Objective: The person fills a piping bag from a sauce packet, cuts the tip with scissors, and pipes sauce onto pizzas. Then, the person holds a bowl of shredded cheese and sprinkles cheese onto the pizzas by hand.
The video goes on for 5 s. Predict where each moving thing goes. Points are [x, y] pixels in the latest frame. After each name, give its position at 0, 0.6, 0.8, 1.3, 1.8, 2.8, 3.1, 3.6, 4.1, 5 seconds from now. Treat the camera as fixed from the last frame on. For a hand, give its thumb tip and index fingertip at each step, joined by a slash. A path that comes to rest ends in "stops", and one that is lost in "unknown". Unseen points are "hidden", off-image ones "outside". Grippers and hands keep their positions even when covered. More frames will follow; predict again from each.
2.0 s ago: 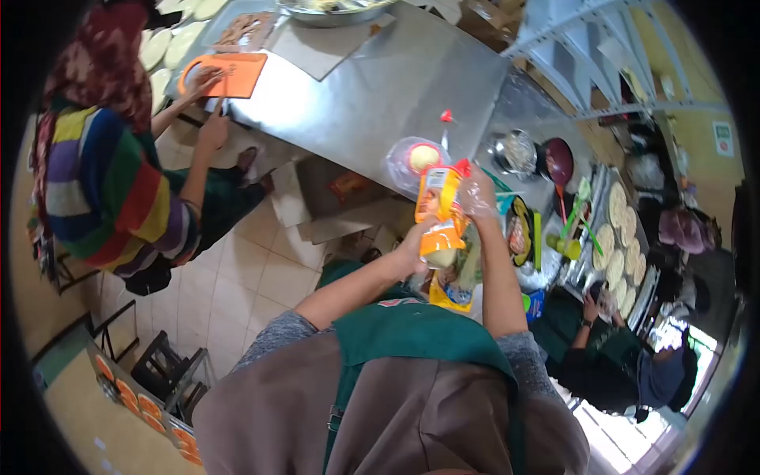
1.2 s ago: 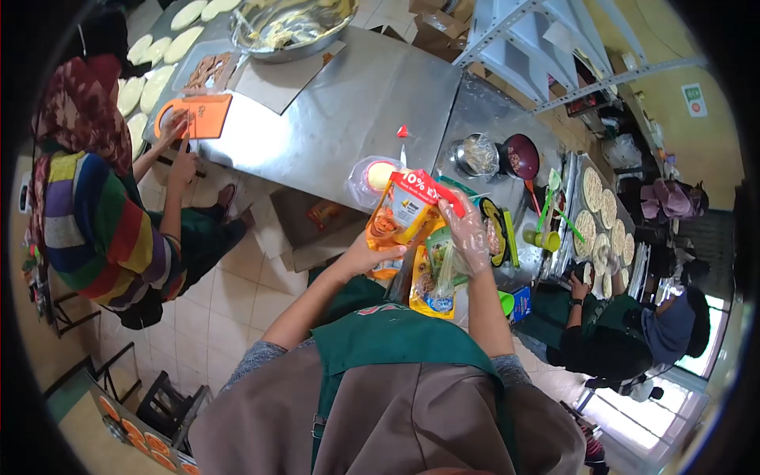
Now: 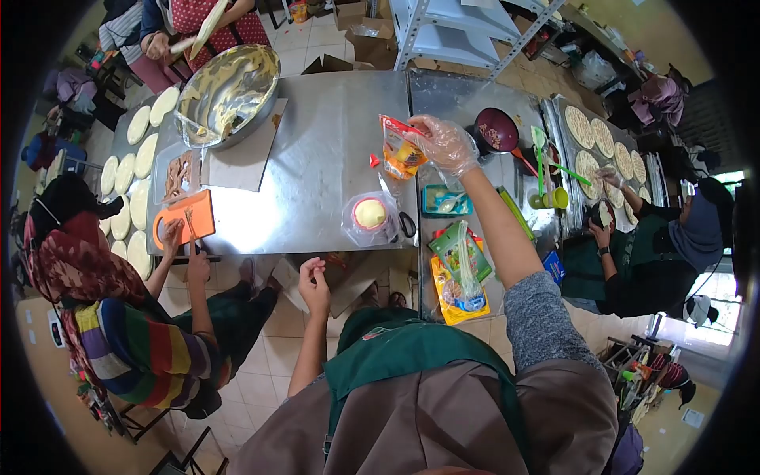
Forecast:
piping bag of pale cream sauce: [370, 215] [370, 215] [370, 215] [370, 215] [370, 215] [369, 211] [363, 207] [354, 212] [337, 221] [316, 264]
pink plastic cup: [368, 216] [368, 216] [368, 216] [368, 216] [368, 216] [365, 221] [365, 221] [406, 226] stops
black-handled scissors: [399, 214] [399, 214] [399, 214] [399, 214] [399, 214] hidden hidden hidden hidden [410, 227]
left hand: [317, 267]/[319, 260] [330, 254]/[334, 246] [330, 256]/[334, 249] [336, 236]/[334, 229] [340, 217]/[341, 219] [369, 232]/[356, 214] [377, 225]/[365, 215] [388, 233]/[379, 206] [308, 197]/[328, 210] [290, 250]/[310, 248]
right hand: [413, 136]/[415, 128] [411, 132]/[407, 129] [407, 122]/[413, 123] [424, 125]/[431, 118] [409, 193]/[409, 195] [378, 236]/[383, 199] [366, 208]/[365, 203] [360, 212]/[353, 200] [386, 237]/[380, 215] [410, 242]/[412, 232]

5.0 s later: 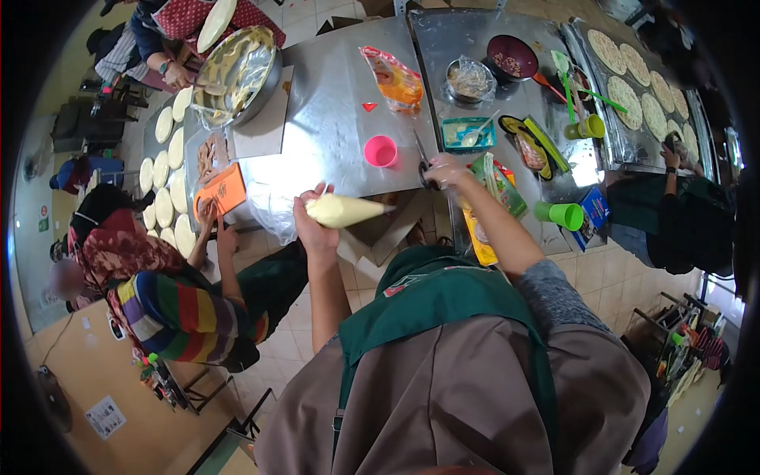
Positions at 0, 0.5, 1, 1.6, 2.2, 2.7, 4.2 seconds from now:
piping bag of pale cream sauce: [332, 211] [331, 205] [338, 220] [345, 221] [348, 215] [349, 216] [346, 236]
pink plastic cup: [380, 151] [380, 151] [380, 151] [380, 151] [380, 151] [380, 151] [396, 155]
black-handled scissors: [424, 164] [443, 212] [446, 220] [448, 217] [452, 214] [451, 217] [404, 170]
left hand: [298, 200]/[315, 195] [289, 199]/[304, 202] [274, 219]/[303, 225] [276, 222]/[310, 228] [277, 216]/[311, 225] [279, 218]/[314, 226] [310, 227]/[337, 223]
right hand: [430, 180]/[432, 170] [453, 225]/[440, 226] [451, 236]/[443, 237] [452, 227]/[444, 231] [458, 224]/[449, 230] [454, 230]/[447, 231] [408, 157]/[414, 156]

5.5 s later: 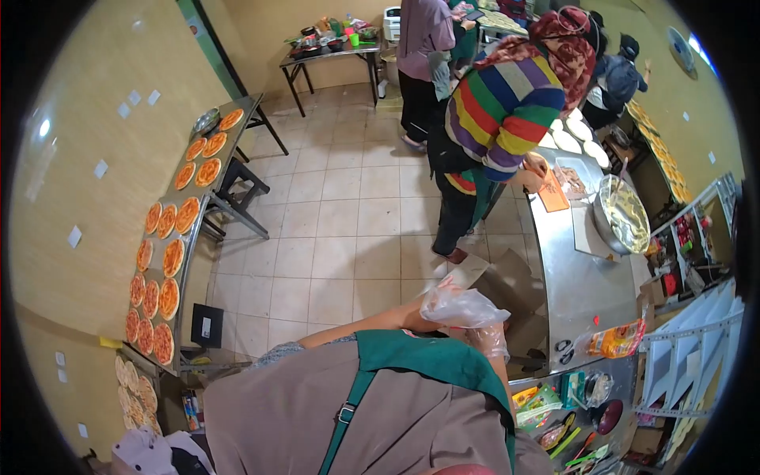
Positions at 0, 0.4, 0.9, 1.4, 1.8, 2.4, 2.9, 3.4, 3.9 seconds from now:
piping bag of pale cream sauce: [457, 306] [449, 275] [455, 260] [376, 222] [262, 176] [271, 120] [275, 68] [315, 34] [342, 29]
pink plastic cup: hidden [535, 387] [536, 440] hidden hidden hidden hidden hidden hidden
left hand: [465, 310]/[471, 303] [452, 249]/[463, 258] [440, 223]/[457, 228] [342, 206]/[342, 197] [237, 171]/[245, 167] [268, 112]/[270, 108] [261, 61]/[269, 62] [304, 26]/[311, 27] [338, 20]/[342, 22]
right hand: [467, 312]/[470, 308] [539, 397]/[539, 400] [533, 445]/[532, 449] [376, 252]/[400, 199] [261, 154]/[259, 154] [267, 108]/[264, 113] [274, 61]/[276, 64] [315, 26]/[317, 29] [346, 25]/[345, 27]

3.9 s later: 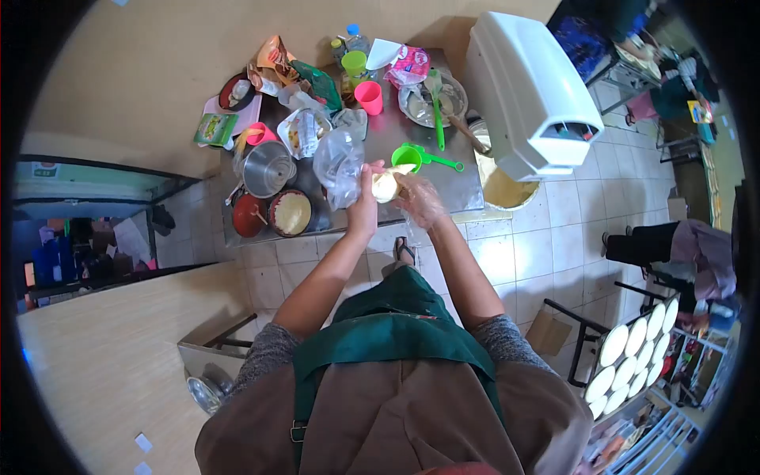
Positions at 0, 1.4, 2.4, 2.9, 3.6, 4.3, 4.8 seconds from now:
piping bag of pale cream sauce: [382, 185] [412, 165] [412, 165] [412, 165] [412, 165] [412, 165] hidden
white and red tomato sauce packet: [305, 131] [297, 116] [219, 143] [186, 198] [182, 238] [144, 261] [125, 204]
used piping bag with orange-yellow sauce: [246, 139] [246, 139] [246, 139] [246, 139] [246, 139] [221, 113] [132, 158]
left hand: [363, 169]/[382, 173] [303, 125]/[300, 120] [211, 150]/[210, 141] [180, 208]/[176, 199] [175, 246]/[176, 238] [135, 266]/[139, 260] [119, 207]/[125, 204]
right hand: [398, 177]/[393, 176] [322, 170]/[333, 176] [315, 127]/[319, 127] [300, 131]/[304, 128] [166, 223]/[167, 220] [208, 121]/[213, 113] [116, 165]/[121, 161]

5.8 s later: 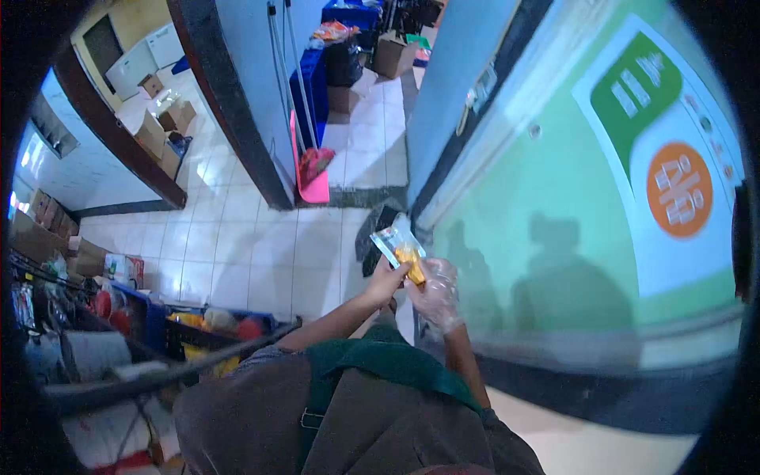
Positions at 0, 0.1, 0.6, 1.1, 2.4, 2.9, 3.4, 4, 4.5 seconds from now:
white and red tomato sauce packet: [395, 247] [400, 217] [350, 105] [357, 33] hidden hidden hidden hidden hidden
used piping bag with orange-yellow sauce: [408, 258] [408, 226] [353, 113] [358, 43] hidden hidden hidden hidden hidden
left hand: [409, 263]/[405, 250] [406, 228]/[406, 220] [349, 102]/[343, 104] [323, 46]/[321, 51] [412, 220]/[425, 229] [410, 299]/[422, 301] [428, 406]/[428, 397] outside unknown
right hand: [412, 283]/[424, 259] [423, 229]/[441, 211] [356, 107]/[351, 107] [356, 35]/[356, 40] [286, 159]/[287, 162] [285, 306]/[285, 305] [364, 468]/[361, 467] outside outside

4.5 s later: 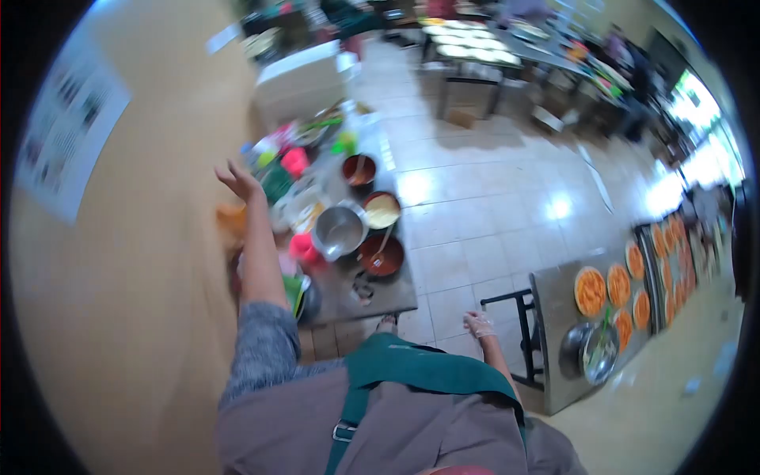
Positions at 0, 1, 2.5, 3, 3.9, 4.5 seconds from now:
left hand: [229, 162]/[217, 168] [358, 296]/[358, 296] [331, 315]/[300, 305] [350, 262]/[346, 258] [334, 295]/[331, 304] [478, 168]/[464, 166]
right hand: [463, 317]/[467, 315] [487, 274]/[486, 274] [514, 296]/[513, 296] [532, 298]/[530, 299] [529, 221]/[526, 224] [539, 191]/[537, 196]

